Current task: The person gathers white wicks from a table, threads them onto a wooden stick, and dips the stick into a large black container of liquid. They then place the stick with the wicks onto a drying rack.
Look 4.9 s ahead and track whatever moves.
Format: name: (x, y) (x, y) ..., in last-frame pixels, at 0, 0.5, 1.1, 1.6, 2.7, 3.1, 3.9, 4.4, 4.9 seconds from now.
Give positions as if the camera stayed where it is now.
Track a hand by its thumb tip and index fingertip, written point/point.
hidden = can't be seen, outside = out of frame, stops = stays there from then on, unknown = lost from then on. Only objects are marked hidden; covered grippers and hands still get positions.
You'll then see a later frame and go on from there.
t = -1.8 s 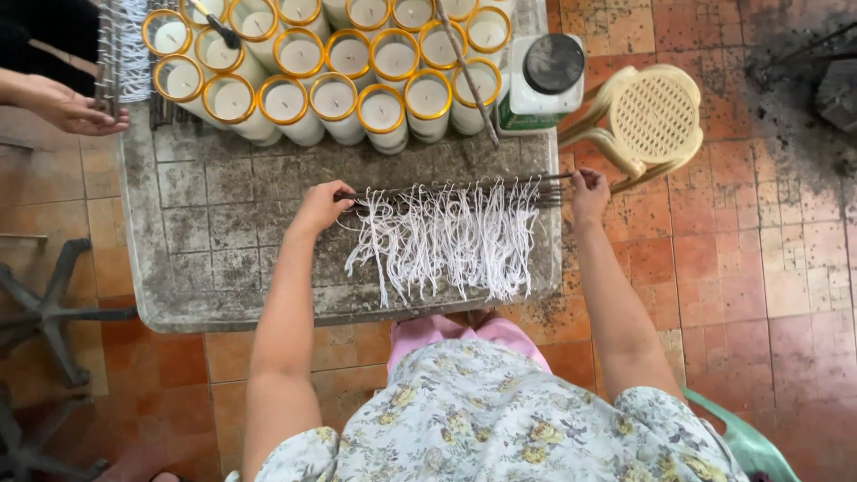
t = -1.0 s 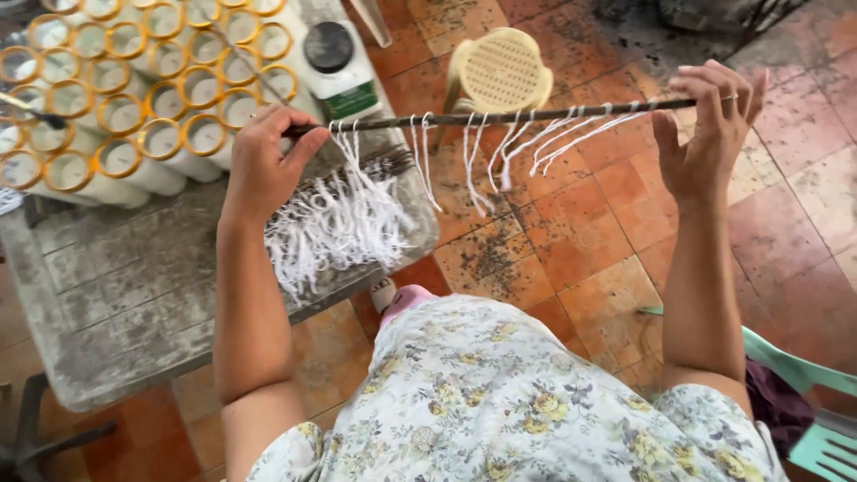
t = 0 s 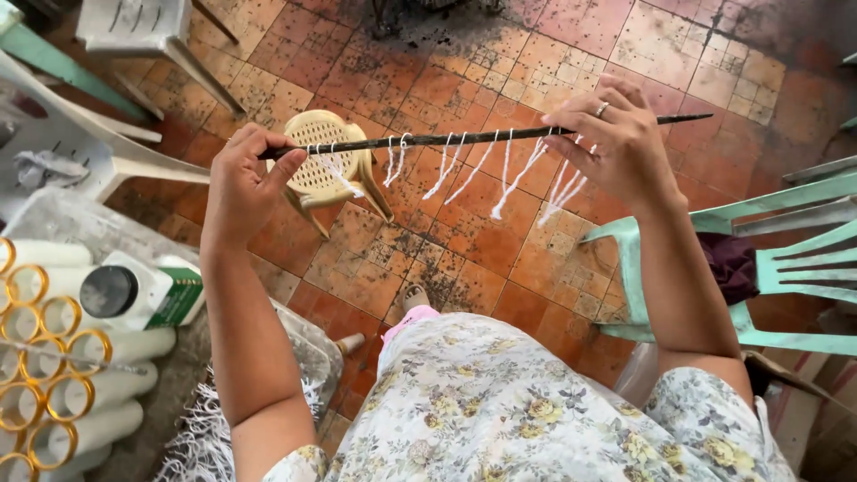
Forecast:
wooden stick with white wicks: (479, 137) (441, 68) outside outside outside outside outside outside outside
left hand: (302, 154)/(293, 149) (272, 70)/(267, 68) outside outside outside outside outside outside outside
right hand: (546, 138)/(551, 121) (504, 75)/(506, 58) outside outside outside outside outside outside (340, 72)/(328, 47)

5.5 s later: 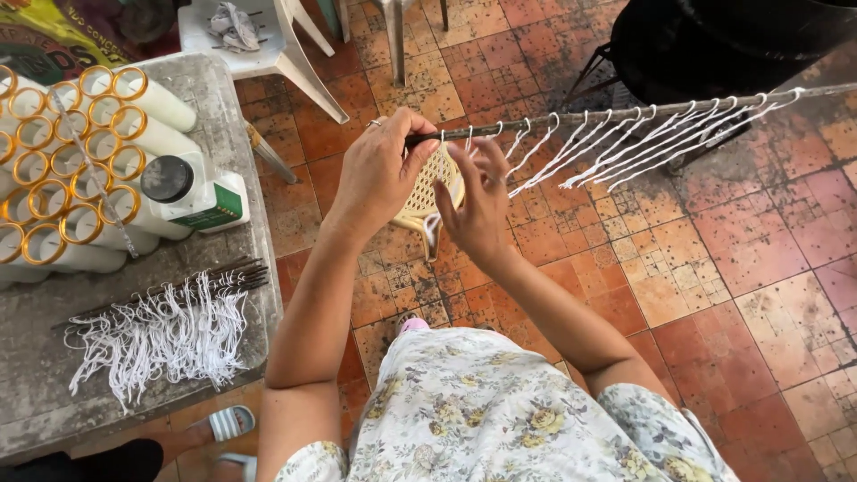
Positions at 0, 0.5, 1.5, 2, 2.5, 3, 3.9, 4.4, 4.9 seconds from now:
wooden stick with white wicks: (596, 116) (611, 107) (708, 158) (808, 168) outside (816, 21) outside outside outside
left hand: (439, 142)/(428, 137) (452, 128)/(441, 122) (531, 137)/(527, 132) (617, 129)/(608, 119) (682, 0)/outside outside outside outside outside
right hand: (436, 180)/(446, 154) (488, 269)/(477, 250) (666, 173)/(679, 139) (712, 200)/(738, 189) (626, 206)/(624, 213) (843, 65)/outside outside outside outside

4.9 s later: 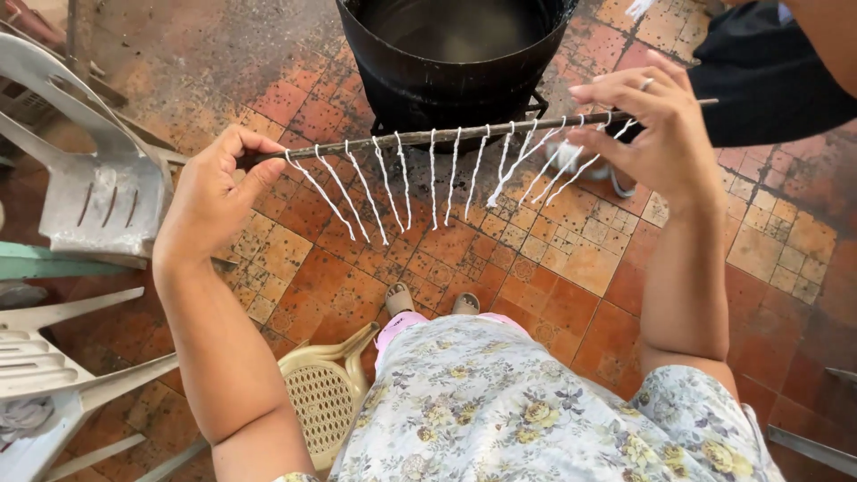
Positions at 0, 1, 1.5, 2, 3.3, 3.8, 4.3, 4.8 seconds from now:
wooden stick with white wicks: (466, 133) (339, 45) (329, 19) (298, 21) (450, 2) outside outside outside
left hand: (279, 162)/(279, 156) (149, 70)/(149, 66) (118, 49)/(117, 41) (93, 52)/(91, 45) outside outside outside outside
right hand: (568, 136)/(574, 97) (479, 34)/outside (399, 81)/(403, 65) (390, 171)/(390, 175) (516, 20)/(522, 7) outside outside outside

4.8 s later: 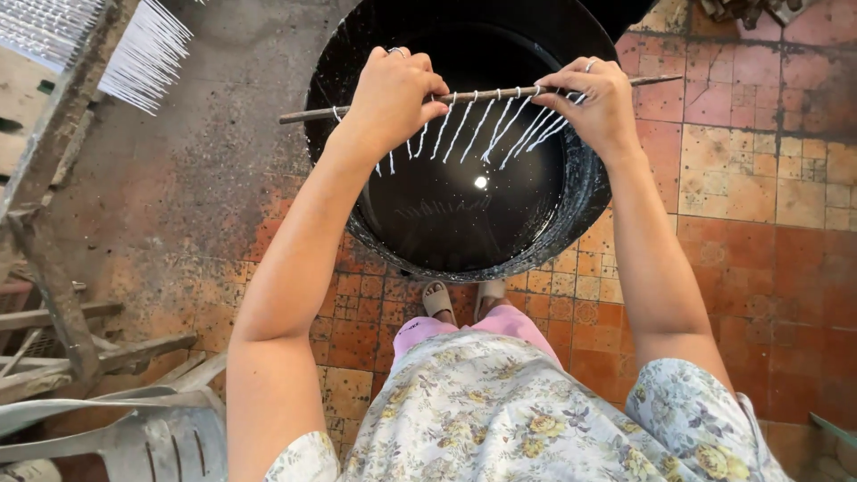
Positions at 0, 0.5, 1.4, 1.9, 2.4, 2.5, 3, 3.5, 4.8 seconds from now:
wooden stick with white wicks: (482, 95) (465, 89) (474, 144) (464, 133) (468, 137) (468, 137) (464, 132) (464, 135) (459, 138)
left hand: (449, 109)/(443, 94) (434, 106)/(430, 94) (440, 156)/(437, 151) (437, 148)/(434, 142) (444, 149)/(441, 145) (443, 148)/(440, 144) (437, 144)/(434, 140) stops
right hand: (533, 99)/(538, 81) (513, 92)/(514, 69) (515, 142)/(512, 135) (500, 123)/(495, 122) (504, 129)/(506, 126) (503, 130)/(504, 126) (496, 127)/(496, 124) stops

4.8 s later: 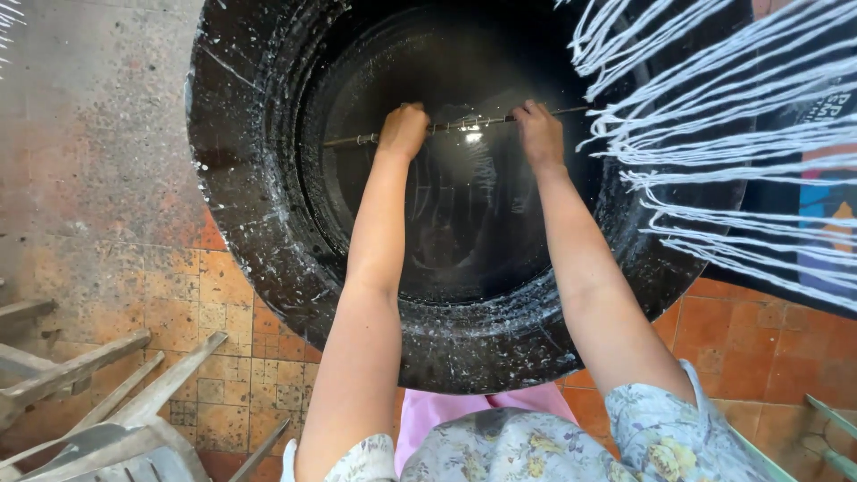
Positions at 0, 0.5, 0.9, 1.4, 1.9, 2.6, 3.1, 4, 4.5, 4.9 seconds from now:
wooden stick with white wicks: (458, 126) (456, 124) (456, 124) (458, 126) (456, 127) (487, 255) (596, 370) outside outside outside
left hand: (425, 132)/(420, 119) (423, 133)/(421, 125) (424, 135)/(421, 127) (423, 137)/(421, 130) (413, 142)/(409, 130) (419, 248)/(405, 230) (487, 374)/(462, 348) outside unknown
right hand: (515, 115)/(515, 118) (514, 116)/(513, 118) (512, 117)/(512, 116) (513, 122)/(512, 118) (522, 135)/(523, 128) (581, 296)/(598, 245) (760, 397)/(785, 373) outside outside outside

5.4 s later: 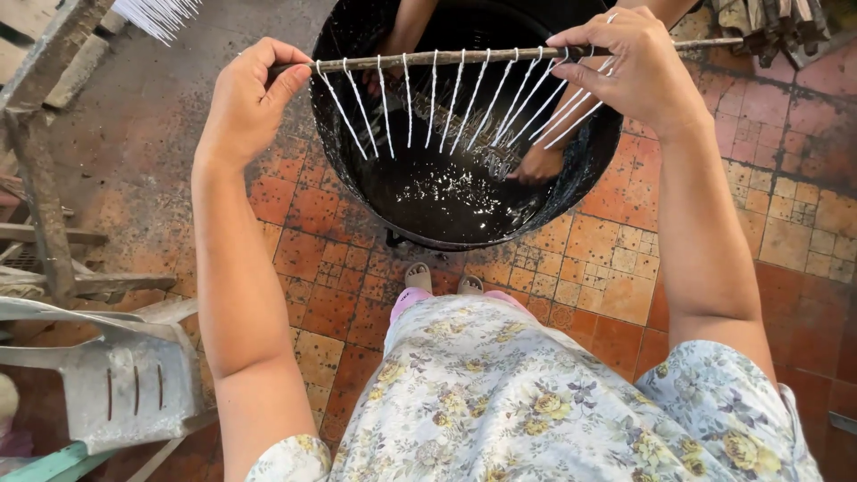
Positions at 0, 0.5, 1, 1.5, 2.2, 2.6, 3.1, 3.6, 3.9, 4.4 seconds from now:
wooden stick with white wicks: (487, 55) (499, 51) (506, 53) (504, 49) (510, 54) (508, 45) (501, 51) (495, 57) (492, 68) (486, 67)
left hand: (305, 66)/(308, 69) (309, 70)/(311, 71) (301, 75)/(303, 76) (293, 75)/(298, 78) (301, 77)/(304, 79) (295, 69)/(297, 75) (301, 77)/(303, 78) (304, 78)/(306, 81) (306, 82)/(308, 85) (295, 84)/(298, 84)
right hand: (554, 71)/(553, 40) (569, 91)/(566, 84) (514, 150)/(510, 128) (507, 163)/(500, 146) (518, 144)/(513, 125) (507, 173)/(500, 160) (517, 224)/(529, 237) (556, 219)/(551, 221) (643, 105)/(645, 85) (616, 78)/(600, 50)

